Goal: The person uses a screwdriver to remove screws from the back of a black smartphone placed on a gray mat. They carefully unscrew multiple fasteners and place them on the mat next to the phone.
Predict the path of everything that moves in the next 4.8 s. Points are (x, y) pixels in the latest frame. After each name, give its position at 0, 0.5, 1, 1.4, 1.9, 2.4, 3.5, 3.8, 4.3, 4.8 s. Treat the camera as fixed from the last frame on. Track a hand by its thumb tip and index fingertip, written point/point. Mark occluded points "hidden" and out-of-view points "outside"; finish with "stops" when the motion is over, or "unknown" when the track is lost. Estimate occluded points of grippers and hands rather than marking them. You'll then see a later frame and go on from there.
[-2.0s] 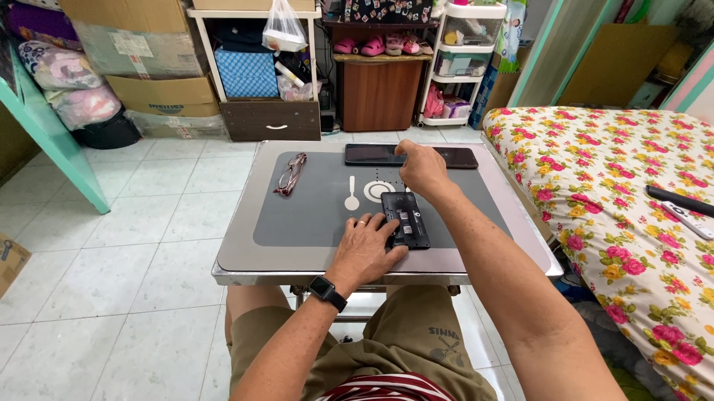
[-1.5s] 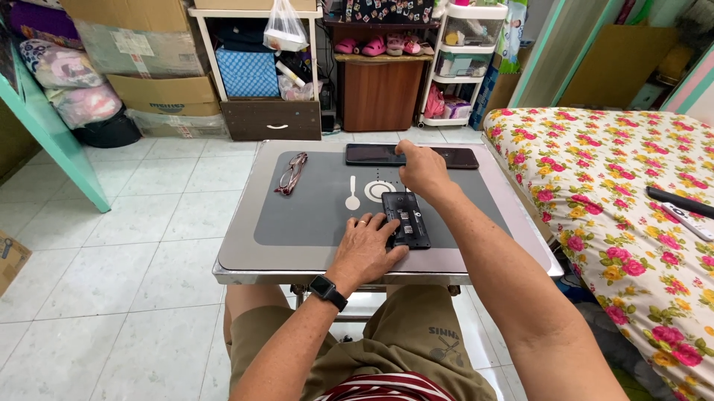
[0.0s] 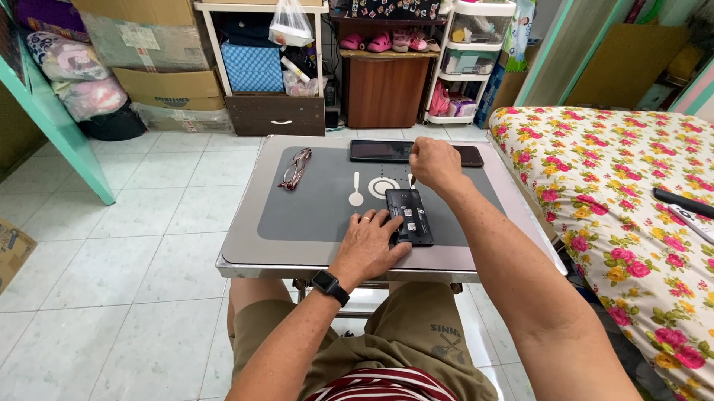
right hand: (414, 157)/(414, 155) (413, 157)/(411, 153) (416, 154)/(415, 148) (411, 159)/(404, 146) (411, 161)/(403, 146) (415, 160)/(409, 147) (413, 164)/(407, 146) (413, 167)/(405, 148) (414, 166)/(409, 150) (409, 167)/(401, 150)

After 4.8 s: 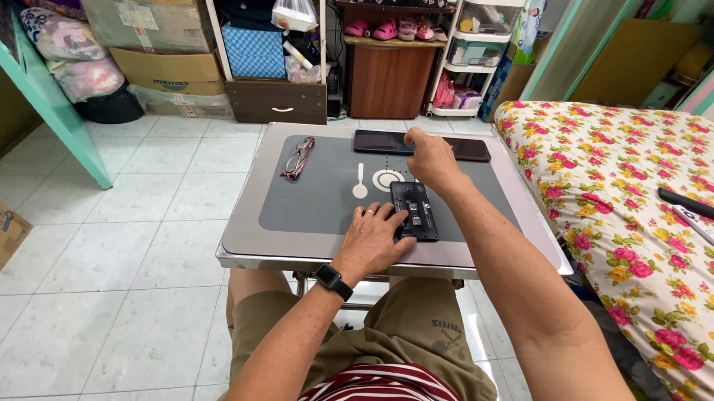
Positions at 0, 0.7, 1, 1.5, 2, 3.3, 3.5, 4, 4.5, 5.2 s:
left hand: (415, 236)/(407, 215) (417, 238)/(407, 215) (505, 267)/(501, 243) (524, 256)/(531, 236) (421, 243)/(409, 218) stops
right hand: (415, 160)/(408, 143) (423, 158)/(421, 139) (425, 158)/(417, 140) (427, 155)/(427, 142) (422, 154)/(420, 142) (428, 152)/(421, 140) (421, 150)/(421, 144) (427, 155)/(416, 140) (426, 151)/(423, 140) (428, 157)/(421, 138)

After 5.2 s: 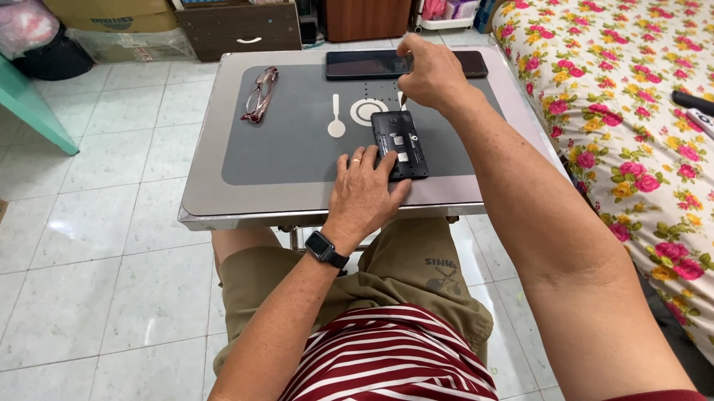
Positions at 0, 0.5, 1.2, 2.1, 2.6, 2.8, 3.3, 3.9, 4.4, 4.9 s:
right hand: (411, 78)/(402, 55) (412, 75)/(403, 55) (404, 71)/(414, 74) (406, 70)/(398, 54) (407, 74)/(394, 54) (403, 70)/(399, 49) (401, 83)/(398, 59) stops

